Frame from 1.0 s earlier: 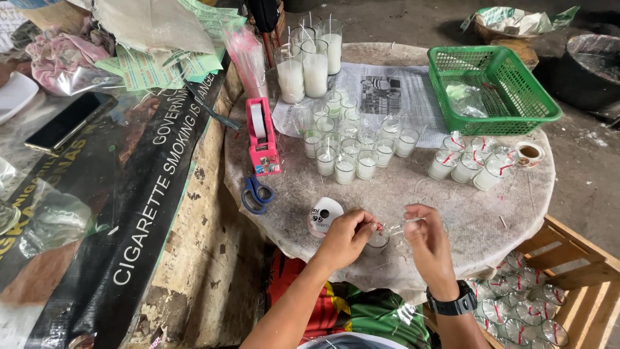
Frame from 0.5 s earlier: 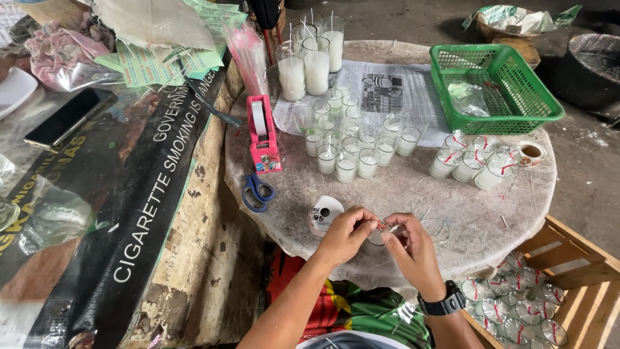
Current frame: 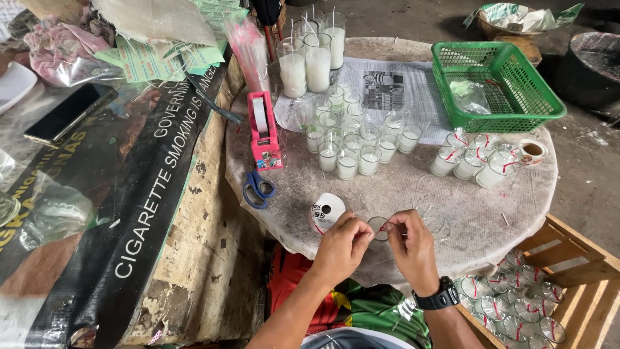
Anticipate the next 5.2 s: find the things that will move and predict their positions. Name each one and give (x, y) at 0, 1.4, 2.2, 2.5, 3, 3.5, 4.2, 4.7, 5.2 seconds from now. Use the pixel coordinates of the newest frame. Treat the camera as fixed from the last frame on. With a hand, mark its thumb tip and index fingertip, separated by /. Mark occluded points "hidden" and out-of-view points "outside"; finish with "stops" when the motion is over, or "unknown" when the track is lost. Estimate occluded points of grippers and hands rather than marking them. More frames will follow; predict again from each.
small plastic-wrapped glass candle with red ribbon: (379, 231) (365, 227) (379, 225) (382, 222) (377, 221) (375, 218) (375, 218) (374, 210) (366, 214)
blue-handled scissors: (256, 183) (256, 183) (260, 196) (261, 231) (351, 265) (348, 286) (374, 259) (323, 221) (337, 218)
left hand: (370, 233)/(367, 237) (373, 250)/(358, 259) (267, 201)/(258, 200) (257, 244)/(265, 231) (345, 320)/(349, 285) (345, 321)/(328, 306) (373, 286)/(365, 271) (301, 248)/(305, 205) (306, 230)/(321, 208)
right hand: (392, 225)/(391, 226) (372, 216)/(377, 221) (371, 236)/(391, 212) (374, 232)/(396, 208) (379, 239)/(395, 206) (389, 233)/(391, 230) (394, 237)/(393, 234) (381, 217)/(375, 197) (374, 211)/(365, 213)

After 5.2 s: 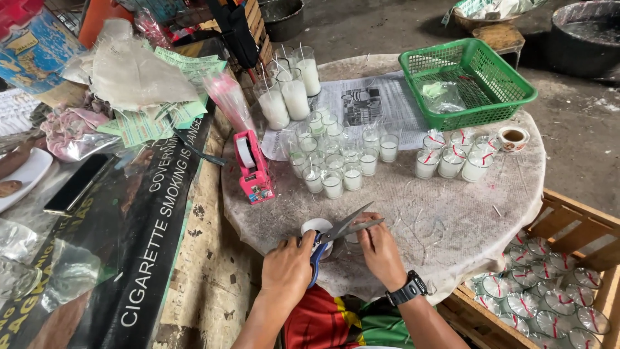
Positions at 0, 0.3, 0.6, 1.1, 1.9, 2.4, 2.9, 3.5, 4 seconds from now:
small plastic-wrapped glass candle with red ribbon: (354, 234) (351, 233) (351, 227) (352, 225) (481, 180) (477, 180) (472, 181) stops
blue-handled scissors: (322, 242) (312, 238) (289, 242) (286, 247) (237, 245) (228, 217) (237, 198) (223, 198) (223, 198)
small plastic-wrapped glass candle: (352, 177) (352, 177) (352, 177) (352, 177) (352, 177) (352, 177) (352, 177) (365, 208) (365, 218)
left hand: (297, 259)/(309, 234) (311, 250)/(301, 239) (298, 266)/(281, 242) (301, 268)/(281, 247) (252, 263)/(239, 254) (245, 222)/(232, 228) (235, 195)/(229, 197) (314, 237)/(310, 223) (371, 217)/(357, 206)
right hand: (360, 229)/(353, 232) (362, 228)/(352, 229) (366, 238)/(361, 224) (347, 234)/(351, 210) (468, 195)/(506, 171) (480, 188)/(507, 173) (372, 205)/(369, 188) (358, 222)/(365, 210) (358, 239)/(364, 212)

